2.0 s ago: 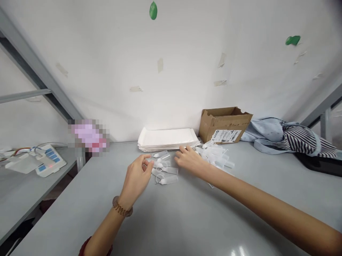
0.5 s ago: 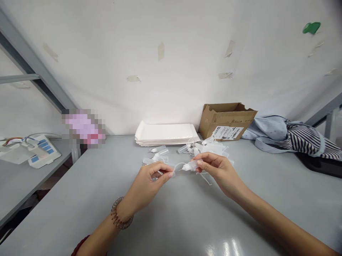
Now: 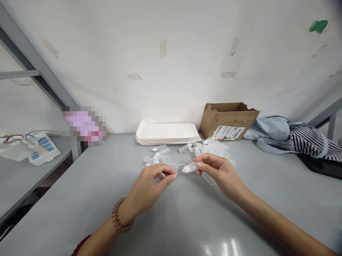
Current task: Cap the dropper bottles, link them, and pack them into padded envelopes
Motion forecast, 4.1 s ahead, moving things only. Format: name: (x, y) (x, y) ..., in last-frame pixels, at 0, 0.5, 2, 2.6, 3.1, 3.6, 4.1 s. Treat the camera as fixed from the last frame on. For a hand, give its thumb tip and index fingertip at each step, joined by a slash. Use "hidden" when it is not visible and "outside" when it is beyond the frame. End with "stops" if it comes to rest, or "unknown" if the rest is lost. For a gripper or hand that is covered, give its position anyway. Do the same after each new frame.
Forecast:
translucent dropper bottle with tethered cap: (190, 168) (190, 169) (188, 175) (187, 176) (185, 173) (165, 160) (167, 163)
left hand: (175, 174)/(177, 180) (175, 176)/(177, 180) (173, 177)/(176, 184) (173, 176)/(176, 183) (172, 173)/(175, 178) (154, 156)/(155, 157) (156, 159)/(158, 157)
right hand: (197, 163)/(194, 163) (197, 166)/(194, 164) (196, 175)/(192, 172) (194, 176)/(191, 175) (192, 176)/(189, 172) (207, 154)/(202, 153) (187, 154)/(181, 153)

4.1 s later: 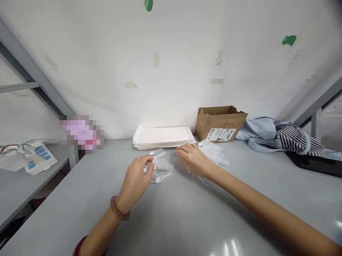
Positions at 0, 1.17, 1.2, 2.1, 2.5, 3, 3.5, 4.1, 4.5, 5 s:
translucent dropper bottle with tethered cap: (180, 151) (195, 163) (195, 163) (188, 173) (188, 173) (186, 178) (186, 181) (189, 176) stops
left hand: (153, 162)/(155, 161) (179, 182)/(182, 185) (179, 182)/(182, 188) (172, 177)/(178, 180) (172, 177)/(178, 178) (171, 179)/(176, 186) (171, 181)/(175, 190) (175, 182)/(180, 179) (174, 180)/(178, 178) (173, 179)/(178, 182)
right hand: (183, 156)/(177, 156) (199, 165)/(199, 161) (198, 166)/(199, 162) (195, 174)/(193, 169) (194, 175)/(192, 171) (194, 181)/(191, 177) (193, 185)/(190, 182) (194, 180)/(193, 174) stops

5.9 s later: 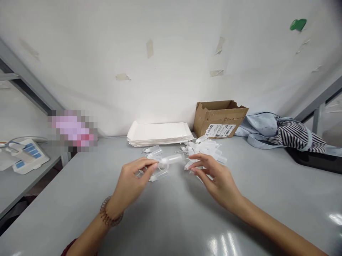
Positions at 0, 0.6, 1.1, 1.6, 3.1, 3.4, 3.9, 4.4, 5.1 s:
translucent dropper bottle with tethered cap: (170, 160) (160, 155) stops
translucent dropper bottle with tethered cap: hidden hidden (210, 159) (204, 164) (193, 183) (193, 183) (193, 184) (192, 185) (191, 190)
left hand: (157, 164)/(159, 166) (143, 153)/(140, 145) (146, 156)/(144, 147) (164, 173)/(167, 163) (175, 186)/(177, 192) (176, 186)/(177, 192) (176, 187)/(177, 193) (175, 187)/(177, 193) (176, 190)/(180, 198)
right hand: (196, 168)/(192, 159) (199, 161)/(204, 154) (206, 162)/(206, 157) (197, 165)/(197, 163) (189, 170)/(195, 184) (189, 170)/(196, 185) (189, 170)/(194, 185) (188, 171)/(193, 186) (186, 175)/(192, 191)

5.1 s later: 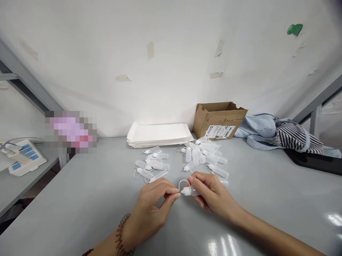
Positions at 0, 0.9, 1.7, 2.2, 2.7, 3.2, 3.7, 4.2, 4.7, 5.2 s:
translucent dropper bottle with tethered cap: (191, 191) (163, 174) (159, 190) stops
translucent dropper bottle with tethered cap: (220, 181) hidden (216, 182) (200, 177) (195, 173) (188, 185) (188, 183) (188, 185) (186, 187) (185, 189)
left hand: (177, 192)/(181, 199) (154, 170)/(154, 173) (154, 166)/(154, 164) (177, 197)/(177, 194) (172, 183)/(173, 194) (172, 183)/(176, 194) (171, 183)/(177, 193) (172, 183)/(178, 192) (172, 186)/(176, 200) (173, 189)/(172, 206)
right hand: (187, 176)/(193, 193) (193, 170)/(192, 178) (220, 179)/(216, 178) (201, 183)/(197, 176) (196, 179)/(190, 171) (192, 190)/(183, 182) (193, 189)/(184, 181) (192, 190)/(184, 183) (193, 189)/(184, 187) (192, 194)/(182, 192)

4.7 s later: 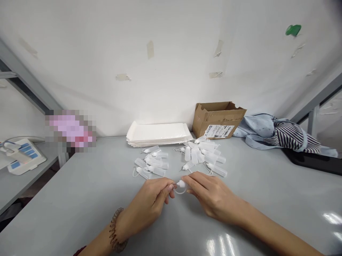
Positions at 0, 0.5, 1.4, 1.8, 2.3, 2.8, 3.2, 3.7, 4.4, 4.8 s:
translucent dropper bottle with tethered cap: (185, 185) (183, 187) (183, 184) (160, 176) (157, 176) stops
translucent dropper bottle with tethered cap: (217, 170) (217, 170) (217, 170) (217, 170) (217, 170) (193, 177) (190, 176) (189, 179) (187, 184) (186, 183)
left hand: (171, 185)/(175, 199) (171, 188)/(171, 204) (167, 185)/(167, 199) (147, 172)/(147, 186) (148, 167)/(149, 169) (170, 182)/(172, 178) (175, 191)/(176, 200) (169, 180)/(170, 195) (170, 182)/(172, 195) (169, 185)/(166, 200)
right hand: (192, 188)/(183, 186) (191, 192)/(181, 190) (188, 189)/(184, 179) (206, 166)/(208, 170) (222, 172)/(220, 172) (196, 182)/(196, 177) (191, 182)/(188, 173) (191, 183)/(186, 176) (191, 187)/(186, 182) (193, 185)/(186, 180)

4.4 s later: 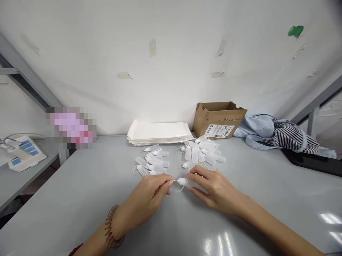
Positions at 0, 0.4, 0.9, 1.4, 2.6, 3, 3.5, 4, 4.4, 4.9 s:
translucent dropper bottle with tethered cap: (188, 182) (187, 182) (188, 182) (187, 184) (185, 190) (169, 167) (165, 173) (173, 176) stops
translucent dropper bottle with tethered cap: hidden hidden hidden hidden hidden hidden hidden hidden (214, 156) (186, 180)
left hand: (171, 181)/(172, 193) (170, 183)/(166, 198) (170, 187)/(165, 202) (171, 189)/(169, 204) (169, 194)/(168, 207) (154, 173)/(149, 187) (150, 171)/(143, 184) (150, 167)/(145, 180) (158, 168)/(159, 165) (164, 175)/(167, 155)
right hand: (191, 185)/(186, 181) (193, 183)/(186, 178) (196, 179)/(187, 177) (195, 184)/(186, 181) (190, 191)/(180, 187) (195, 167)/(190, 155) (191, 158)/(190, 149) (200, 150)/(197, 148) (204, 153)/(205, 149) (193, 178)/(188, 177)

